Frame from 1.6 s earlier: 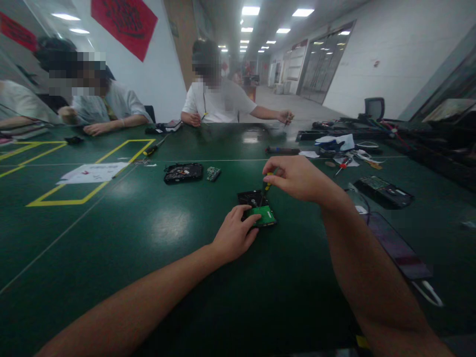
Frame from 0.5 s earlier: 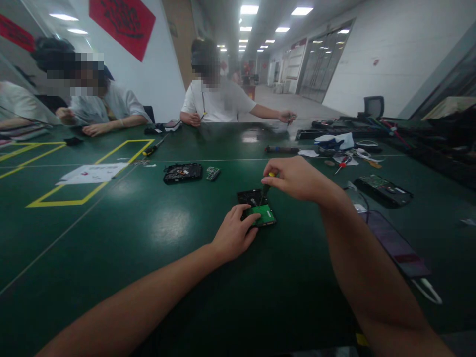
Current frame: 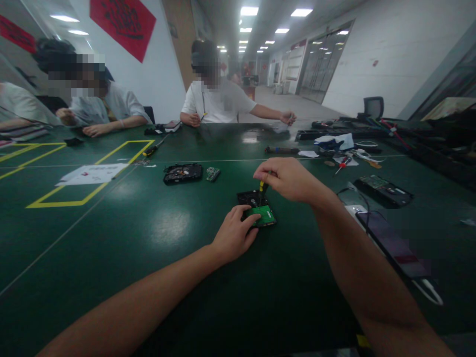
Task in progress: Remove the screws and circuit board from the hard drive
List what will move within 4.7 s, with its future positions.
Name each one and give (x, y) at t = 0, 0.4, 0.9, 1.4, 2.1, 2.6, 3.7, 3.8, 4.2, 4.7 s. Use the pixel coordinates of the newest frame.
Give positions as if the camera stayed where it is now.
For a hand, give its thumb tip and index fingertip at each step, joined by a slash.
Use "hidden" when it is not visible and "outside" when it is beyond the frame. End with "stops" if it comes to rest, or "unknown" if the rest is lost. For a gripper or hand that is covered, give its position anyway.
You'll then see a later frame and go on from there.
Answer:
right hand: (257, 174)/(256, 179) (263, 176)/(259, 177) (261, 175)/(260, 171) (258, 174)/(260, 175) (262, 175)/(257, 169) (263, 173)/(258, 174) stops

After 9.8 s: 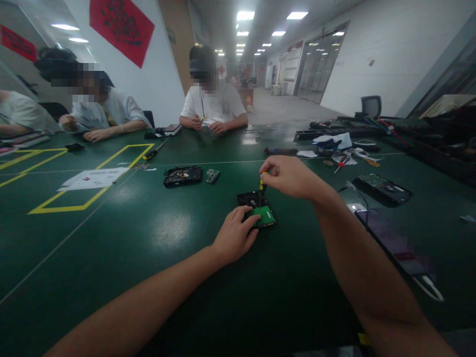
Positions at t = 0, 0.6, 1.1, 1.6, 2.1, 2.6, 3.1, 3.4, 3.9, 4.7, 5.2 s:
left hand: (254, 229)/(260, 216) (254, 230)/(260, 216) (254, 230)/(260, 216) (255, 230)/(260, 217) (255, 230)/(261, 216) (255, 229)/(260, 216) (255, 225)/(259, 210) (244, 210)/(248, 211) (242, 211)/(242, 211) (258, 232)/(261, 217) (255, 230)/(262, 216)

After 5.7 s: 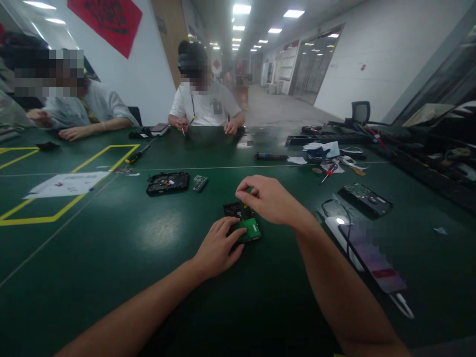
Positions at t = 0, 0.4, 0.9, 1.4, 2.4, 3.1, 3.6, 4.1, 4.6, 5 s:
left hand: (240, 243)/(247, 230) (241, 243)/(247, 227) (244, 243)/(242, 218) (239, 246)/(242, 223) (246, 242)/(245, 220) (244, 247)/(247, 229) stops

